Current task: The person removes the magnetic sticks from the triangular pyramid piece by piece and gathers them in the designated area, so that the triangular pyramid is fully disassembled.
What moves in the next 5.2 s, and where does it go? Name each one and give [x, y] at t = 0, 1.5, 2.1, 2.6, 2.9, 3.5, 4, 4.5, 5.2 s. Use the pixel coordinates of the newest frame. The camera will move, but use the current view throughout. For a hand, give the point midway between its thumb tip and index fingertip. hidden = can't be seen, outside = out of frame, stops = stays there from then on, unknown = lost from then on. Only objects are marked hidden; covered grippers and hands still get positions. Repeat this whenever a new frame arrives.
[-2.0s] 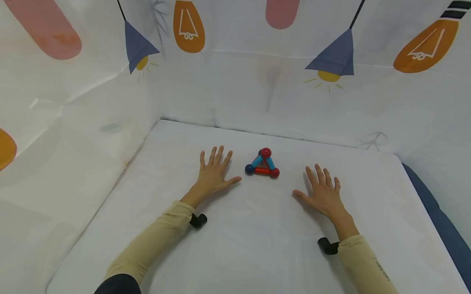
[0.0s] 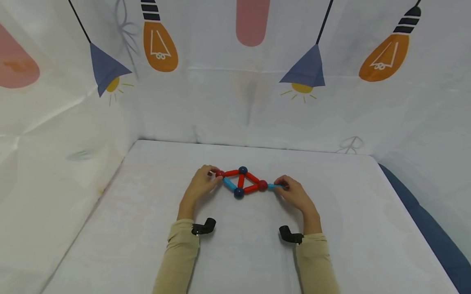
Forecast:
red magnetic ball: [219, 175] [223, 182] [228, 164] [239, 165] stops
red magnetic ball: [263, 185] [272, 188] [272, 188] [277, 190] hidden hidden hidden hidden hidden
dark blue magnetic ball: [243, 171] [253, 175] stops
dark blue magnetic ball: [238, 193] [245, 191] [251, 197] [250, 199] stops
light blue magnetic stick: [230, 184] [234, 187] [238, 195] [239, 195] [239, 195] [238, 197] [236, 202] [216, 180] [211, 175]
light blue magnetic stick: [274, 186] [287, 194] stops
red magnetic stick: [231, 173] [241, 176] stops
red magnetic stick: [241, 181] hidden hidden [253, 185] [253, 184] [252, 185] [251, 185] stops
red magnetic stick: [252, 178] hidden hidden [262, 181] [262, 181] [261, 181] [261, 181] [261, 183] [261, 185]
left hand: [221, 175] [225, 183] [229, 164] [238, 158] [226, 164] [243, 200] [241, 204] [220, 183] [213, 176]
right hand: [276, 186] [236, 188] [244, 196] [250, 202] [249, 200] [249, 201] [249, 201] [249, 201] [252, 193]

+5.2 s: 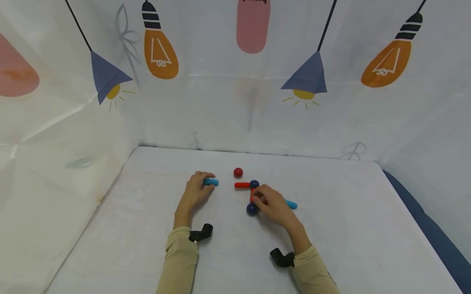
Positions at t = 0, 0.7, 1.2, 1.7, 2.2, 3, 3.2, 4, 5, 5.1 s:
dark blue magnetic ball: [255, 185] [252, 189] [252, 189] [250, 191] [251, 192] [251, 192] [250, 192] [245, 194] [237, 194] [238, 194]
dark blue magnetic ball: [252, 209] [252, 214] [252, 216] [253, 217] [253, 218] [253, 218] [253, 219] [252, 222] stops
red magnetic stick: [242, 185] [241, 190] [239, 191] [239, 195] [221, 188] [211, 186] stops
red magnetic stick: [252, 196] [252, 201] [252, 202] [252, 203] [252, 204] [252, 204] [251, 205] [249, 208] [244, 206] [244, 207]
left hand: [213, 183] [246, 191] [245, 193] [244, 198] [226, 190] [214, 188] [214, 184] [251, 194] [242, 197] [242, 197]
right hand: [253, 201] [258, 193] [257, 195] [257, 194] [257, 195] [258, 195] [256, 196] [254, 198] [243, 207] [243, 208]

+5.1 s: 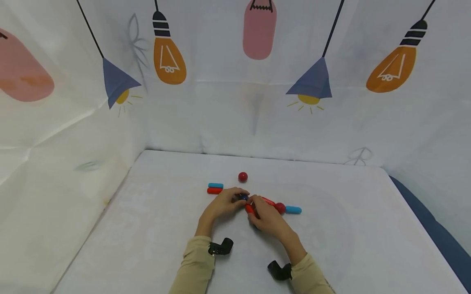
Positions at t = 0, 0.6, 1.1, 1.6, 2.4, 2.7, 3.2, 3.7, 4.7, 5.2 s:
dark blue magnetic ball: [244, 198] [235, 179] [231, 173] [234, 177] stops
dark blue magnetic ball: [256, 225] [259, 223] [261, 221] [260, 218] [258, 215] [259, 212] stops
light blue magnetic stick: [294, 210] [294, 210] [294, 210] [294, 210] [297, 213] [298, 213] [298, 212] [298, 212] [304, 216] [305, 215]
red magnetic stick: [249, 210] [250, 213] [253, 212] [253, 208] [248, 210] [247, 210] [238, 211] [216, 195] [217, 201] [216, 197]
left hand: [248, 200] [239, 179] [234, 173] [235, 174] [250, 207] [249, 212] [241, 213] [218, 196] [216, 200] [214, 199]
right hand: [248, 211] [248, 213] [255, 222] [254, 218] [252, 217] [253, 216] [252, 216] [254, 213] [265, 213] [266, 212]

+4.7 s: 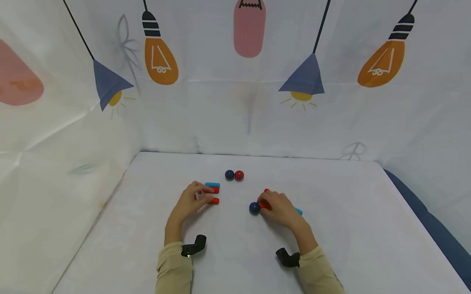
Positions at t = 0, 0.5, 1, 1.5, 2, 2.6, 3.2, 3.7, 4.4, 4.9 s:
red magnetic ball: hidden hidden hidden hidden hidden hidden [271, 205] [265, 202] [256, 205] [257, 205]
dark blue magnetic ball: [255, 208] [254, 208] [253, 206] [252, 204] [251, 192] [252, 176] stops
light blue magnetic stick: [299, 212] [300, 211] [298, 213] [297, 213] [296, 211] [293, 214] [283, 203] [275, 195] [246, 199] [245, 200]
red magnetic stick: [267, 191] [268, 191] [268, 190] [267, 190] [268, 191] [259, 194] [261, 197] [252, 203] [244, 209] [242, 212]
red magnetic stick: [265, 206] [265, 206] [264, 205] [263, 203] [263, 205] [258, 210] [257, 211] [262, 216] [267, 204] [266, 205]
left hand: [212, 199] [210, 198] [230, 197] [256, 207] [255, 195] [255, 177] [258, 192] [255, 206] [246, 212] [243, 213]
right hand: [260, 210] [261, 209] [259, 208] [258, 206] [259, 209] [253, 214] [257, 219] [259, 223] [263, 209] [256, 208]

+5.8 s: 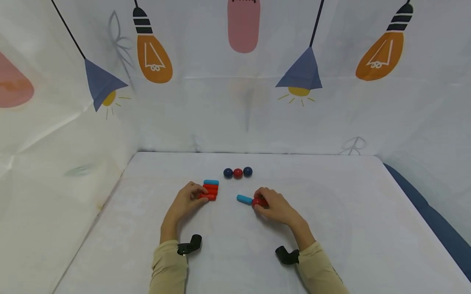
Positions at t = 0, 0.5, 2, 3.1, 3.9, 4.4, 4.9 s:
red magnetic ball: [257, 203] [256, 203] [256, 203] [257, 203] [250, 202] [223, 176] [218, 173]
light blue magnetic stick: [244, 199] [245, 199] [225, 197] [210, 206] stops
left hand: [206, 199] [230, 193] [228, 199] [217, 201] [255, 204] [228, 177] [221, 173]

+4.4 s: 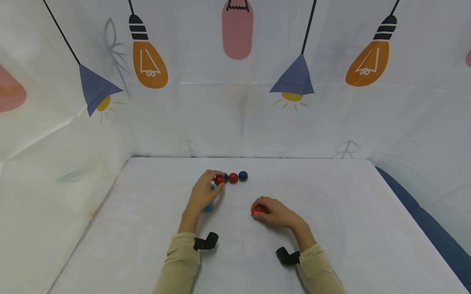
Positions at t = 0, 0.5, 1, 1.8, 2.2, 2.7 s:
red magnetic stick: [258, 211] [257, 209] [262, 209] [249, 202] [219, 200] [203, 213]
left hand: [223, 181] [216, 177] [219, 181] [246, 205] [215, 204] [196, 214]
right hand: [254, 216] [254, 214] [259, 207] [255, 205] [256, 206] [256, 209]

